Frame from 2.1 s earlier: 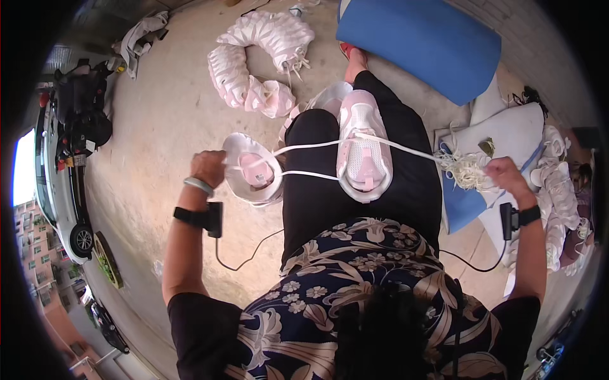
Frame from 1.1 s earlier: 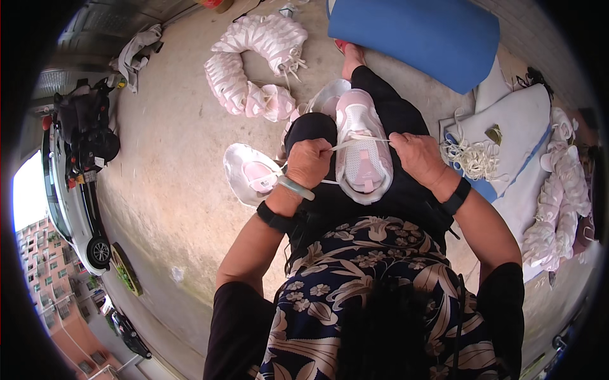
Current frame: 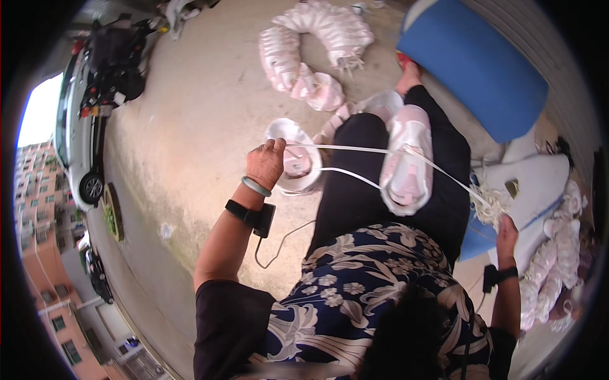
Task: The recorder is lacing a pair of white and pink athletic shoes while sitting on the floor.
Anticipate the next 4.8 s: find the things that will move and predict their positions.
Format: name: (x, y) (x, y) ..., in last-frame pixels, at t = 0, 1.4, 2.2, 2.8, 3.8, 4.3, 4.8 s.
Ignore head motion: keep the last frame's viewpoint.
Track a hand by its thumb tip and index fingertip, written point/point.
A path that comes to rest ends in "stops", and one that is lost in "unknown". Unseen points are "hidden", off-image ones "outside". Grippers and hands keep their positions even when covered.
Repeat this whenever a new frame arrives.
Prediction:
left hand: (278, 151)/(281, 146) (385, 156)/(384, 169) (390, 151)/(391, 156) (386, 156)/(385, 162) (392, 149)/(392, 155) (400, 153)/(397, 152) (398, 166)/(394, 153)
right hand: (503, 221)/(502, 216) (439, 176)/(435, 184) (432, 157)/(430, 159) (425, 157)/(427, 158) (413, 169)/(411, 155) (412, 168)/(411, 155) (411, 164)/(411, 159)

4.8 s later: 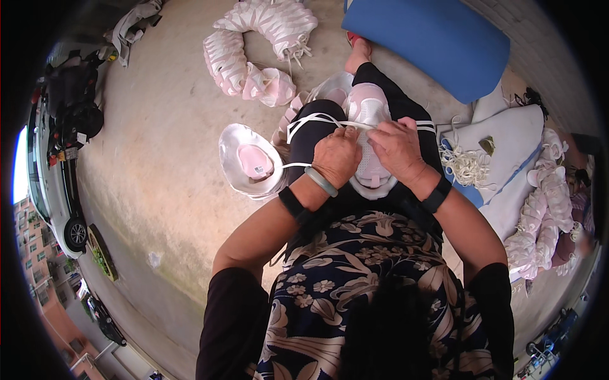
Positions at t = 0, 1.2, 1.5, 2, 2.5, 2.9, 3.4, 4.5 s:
white flat shoelace: (364, 126) (372, 133) (371, 132) (374, 133) (370, 136) (383, 132) (386, 131) (362, 139)
left hand: (360, 148)/(353, 135) (353, 145)/(356, 131) (352, 137)/(348, 122) (352, 134)/(355, 117) (354, 132)/(359, 122) (363, 135)/(372, 126) (377, 143)/(380, 138) (195, 217)/(193, 215)
right hand: (373, 143)/(373, 138) (479, 217)/(482, 218) (463, 218)/(466, 220) (402, 164)/(402, 150) (432, 184)/(432, 186) (390, 163)/(404, 138) (393, 151)/(395, 142) (385, 143)/(395, 126)

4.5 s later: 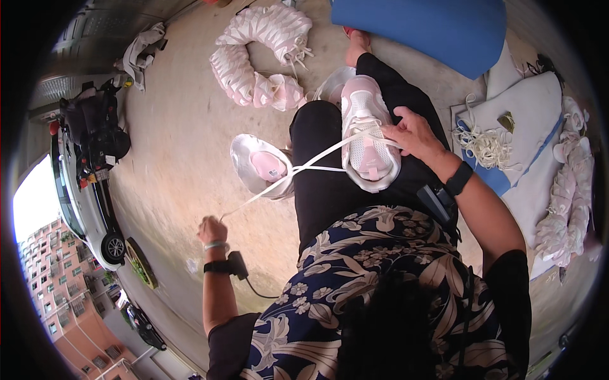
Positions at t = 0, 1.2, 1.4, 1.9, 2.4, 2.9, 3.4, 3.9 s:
left hand: (218, 222)/(217, 220) (369, 172)/(364, 133) (367, 172)/(361, 133) (368, 171)/(360, 131) (360, 154)/(349, 131) (333, 157)/(326, 161) (328, 153)/(327, 154) (318, 163)/(315, 162)
right hand: (382, 130)/(394, 112) (374, 128)/(378, 125) (376, 131)/(378, 123) (379, 126)/(379, 120) (380, 136)/(381, 123) (380, 137)/(383, 126) (409, 143)/(414, 144) (410, 146)/(415, 140)

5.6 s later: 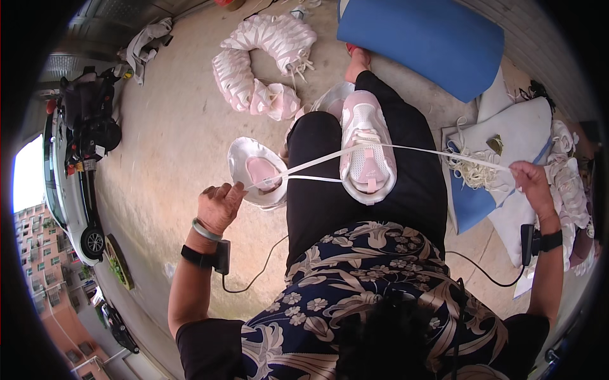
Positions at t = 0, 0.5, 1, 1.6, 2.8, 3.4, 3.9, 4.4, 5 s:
left hand: (244, 195)/(241, 183) (199, 206)/(195, 199) (245, 139)/(252, 161) (337, 128)/(341, 141) (326, 139)/(328, 144) (333, 134)/(332, 141) (335, 140)/(329, 143) (335, 142)/(328, 143) (344, 144)/(330, 133)

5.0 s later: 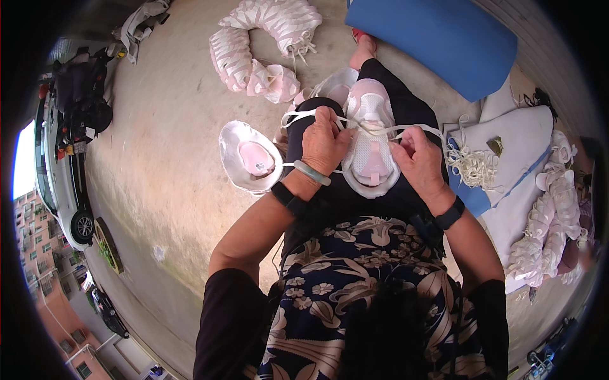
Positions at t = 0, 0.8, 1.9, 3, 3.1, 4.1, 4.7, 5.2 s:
white flat shoelace: (370, 128) (370, 129) (356, 125) (369, 131) (369, 131) (382, 132) (382, 128) (366, 135)
left hand: (350, 132)/(337, 120) (350, 146)/(345, 141) (342, 140)/(344, 134) (336, 130)/(341, 110) (334, 128)/(340, 109) (369, 140)/(374, 134) (375, 143)/(380, 135) (210, 162)/(210, 159)
right hand: (391, 146)/(403, 137) (397, 147)/(398, 139) (352, 141)/(352, 138) (407, 161)/(404, 146) (405, 160)/(402, 147) (378, 158)/(388, 132) (390, 149)/(391, 144) (388, 156)/(388, 136)

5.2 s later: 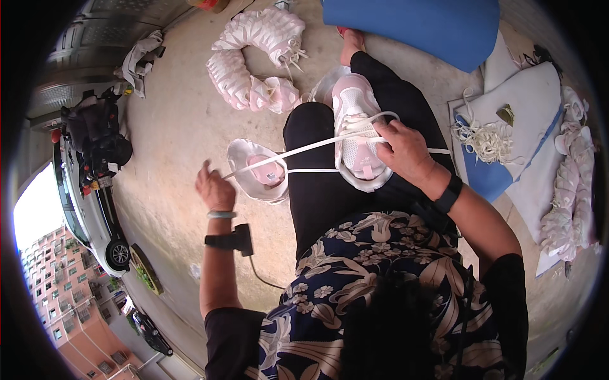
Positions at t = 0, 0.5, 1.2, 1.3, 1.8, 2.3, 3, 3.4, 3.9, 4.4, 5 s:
white flat shoelace: (359, 129) (358, 130) (358, 131) (359, 131) (359, 131) (351, 136) (376, 131) (379, 130) (352, 137) (338, 150) (346, 148)
left hand: (222, 179)/(221, 176) (311, 146)/(309, 139) (337, 146)/(336, 143) (333, 146)/(333, 145) (322, 162)/(322, 162) (326, 127)/(330, 118) (366, 139)/(366, 135) (366, 126)/(370, 121) (187, 105)/(191, 95) (147, 151)/(148, 96) (64, 226)/(57, 199)
right hand: (382, 146)/(379, 126) (380, 136)/(380, 124) (374, 119)/(375, 127) (370, 117)/(375, 126) (379, 117)/(379, 119) (394, 79)/(369, 80) unknown

